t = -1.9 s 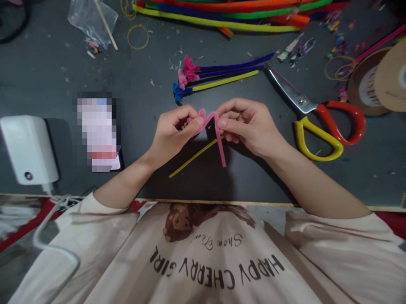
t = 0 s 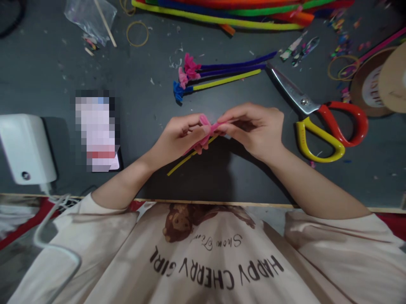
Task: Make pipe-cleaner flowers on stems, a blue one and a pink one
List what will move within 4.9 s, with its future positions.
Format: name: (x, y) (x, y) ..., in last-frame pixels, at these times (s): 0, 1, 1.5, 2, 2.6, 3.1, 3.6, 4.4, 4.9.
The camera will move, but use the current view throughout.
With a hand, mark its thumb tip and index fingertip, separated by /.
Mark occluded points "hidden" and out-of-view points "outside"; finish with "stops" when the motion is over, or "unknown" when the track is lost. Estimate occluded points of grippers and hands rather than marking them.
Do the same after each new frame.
pink pipe-cleaner flower: (207, 131) (210, 131) (206, 138) (211, 131) (206, 135) (206, 123) (208, 134) (214, 124) (214, 125)
left hand: (220, 128)/(208, 141) (220, 139)/(206, 145) (219, 139)/(203, 150) (205, 133)/(199, 144) (221, 140)/(204, 148) (214, 126)/(202, 138) (216, 140)/(205, 147) (215, 127)/(207, 139) (208, 126)/(200, 140)
right hand: (216, 128)/(216, 128) (214, 138)/(217, 138) (209, 147)/(208, 151) (205, 131)/(214, 136) (209, 142)/(212, 145) (207, 125)/(213, 131) (213, 132)/(215, 140) (211, 125)/(217, 133) (212, 122)/(219, 134)

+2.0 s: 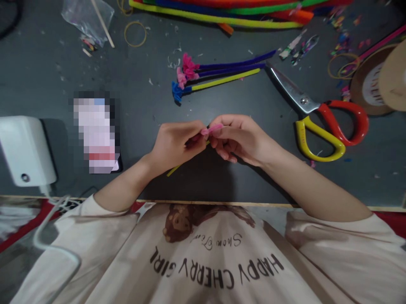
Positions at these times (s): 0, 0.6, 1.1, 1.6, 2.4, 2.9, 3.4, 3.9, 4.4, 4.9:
pink pipe-cleaner flower: (210, 132) (205, 136) (205, 124) (207, 134) (213, 125) (213, 126) (213, 128) (212, 129) (212, 130) (209, 136)
left hand: (204, 134)/(198, 144) (220, 140)/(203, 149) (213, 126)/(201, 138) (215, 141)/(204, 148) (214, 127)/(206, 139) (207, 126)/(199, 141) (205, 133)/(198, 145) (192, 118)/(192, 112) (198, 115)/(200, 130) (200, 130)/(189, 143)
right hand: (203, 132)/(213, 136) (208, 143)/(211, 146) (206, 125)/(211, 132) (212, 132)/(214, 140) (209, 126)/(216, 134) (211, 123)/(218, 134) (208, 129)/(223, 138) (208, 129)/(219, 141) (207, 131)/(220, 141) (200, 146)/(219, 148)

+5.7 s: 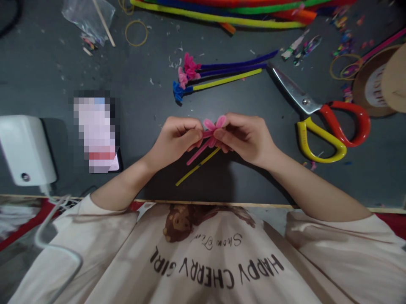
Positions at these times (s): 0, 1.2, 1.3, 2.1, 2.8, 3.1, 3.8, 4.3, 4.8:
pink pipe-cleaner flower: (213, 131) (211, 129) (209, 127) (202, 127) (211, 139) stops
left hand: (204, 131)/(194, 147) (204, 119)/(197, 138) (201, 117)/(194, 135) (203, 119)/(195, 132) (214, 141)/(207, 152) (216, 142)/(207, 152) (210, 138)/(207, 151) (210, 140)/(210, 153) (213, 137)/(206, 150)
right hand: (209, 137)/(221, 143) (212, 126)/(213, 138) (211, 132)/(207, 138) (201, 148)/(206, 147) (220, 126)/(218, 125) (219, 128)/(219, 134) (219, 126)/(213, 127) (224, 128)/(224, 139) (217, 128)/(217, 138)

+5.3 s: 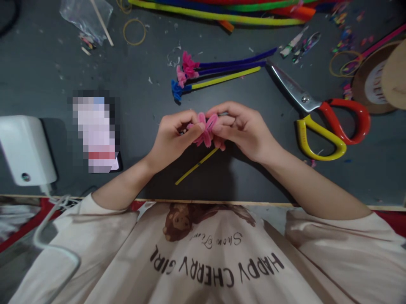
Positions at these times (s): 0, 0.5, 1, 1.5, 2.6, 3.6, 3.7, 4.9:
left hand: (212, 123)/(196, 140) (211, 123)/(195, 146) (216, 122)/(204, 142) (212, 123)/(199, 140) (217, 131)/(203, 146) (209, 132)/(202, 146) (216, 132)/(203, 147) (204, 125)/(199, 140)
right hand: (210, 127)/(206, 120) (210, 137)/(205, 132) (212, 128)/(211, 127) (214, 120)/(218, 129) (211, 133)/(211, 139) (210, 133)/(212, 139) (213, 136)/(209, 143) (213, 123)/(218, 137)

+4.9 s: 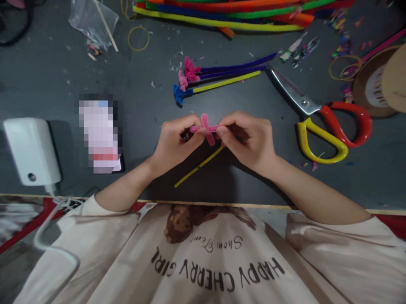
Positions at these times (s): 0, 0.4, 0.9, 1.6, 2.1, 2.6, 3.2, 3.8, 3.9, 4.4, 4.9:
pink pipe-cleaner flower: (207, 129) (212, 128) (213, 129) (214, 128) (204, 125) (206, 130) (210, 121) (213, 127) (215, 125) (212, 129) (212, 128)
left hand: (205, 128)/(200, 142) (211, 126)/(202, 141) (211, 128)/(198, 143) (204, 116)/(205, 127) (212, 119)/(204, 127) (222, 133)/(208, 141) (206, 115)/(197, 128) (211, 127)/(199, 141) (212, 128)/(200, 143) (206, 122)/(196, 138) (206, 120)/(198, 136)
right hand: (214, 126)/(219, 139) (209, 128)/(217, 137) (207, 126)/(218, 128) (214, 128)/(221, 131) (208, 127)/(217, 133) (211, 126)/(217, 134) (220, 112)/(225, 123) (207, 132)/(216, 139) (210, 128)/(219, 137) (207, 135)/(213, 140) (210, 130)/(215, 138)

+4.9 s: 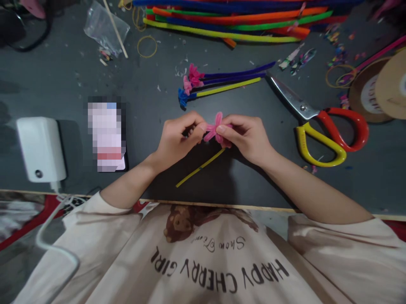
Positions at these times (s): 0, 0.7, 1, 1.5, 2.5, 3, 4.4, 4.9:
pink pipe-cleaner flower: (214, 129) (210, 124) (209, 125) (206, 128) (206, 127) (212, 123) (216, 130) (213, 134)
left hand: (209, 122)/(200, 137) (217, 123)/(214, 126) (216, 125)/(210, 128) (211, 123)/(205, 131) (214, 121)/(209, 129) (211, 125)/(202, 137) (206, 132)/(204, 140) (207, 130)/(204, 138)
right hand: (213, 131)/(217, 139) (219, 124)/(222, 128) (219, 122)/(221, 130) (208, 134)/(217, 139) (215, 122)/(221, 132) (219, 124)/(217, 119) (224, 116)/(223, 129) (220, 122)/(223, 136)

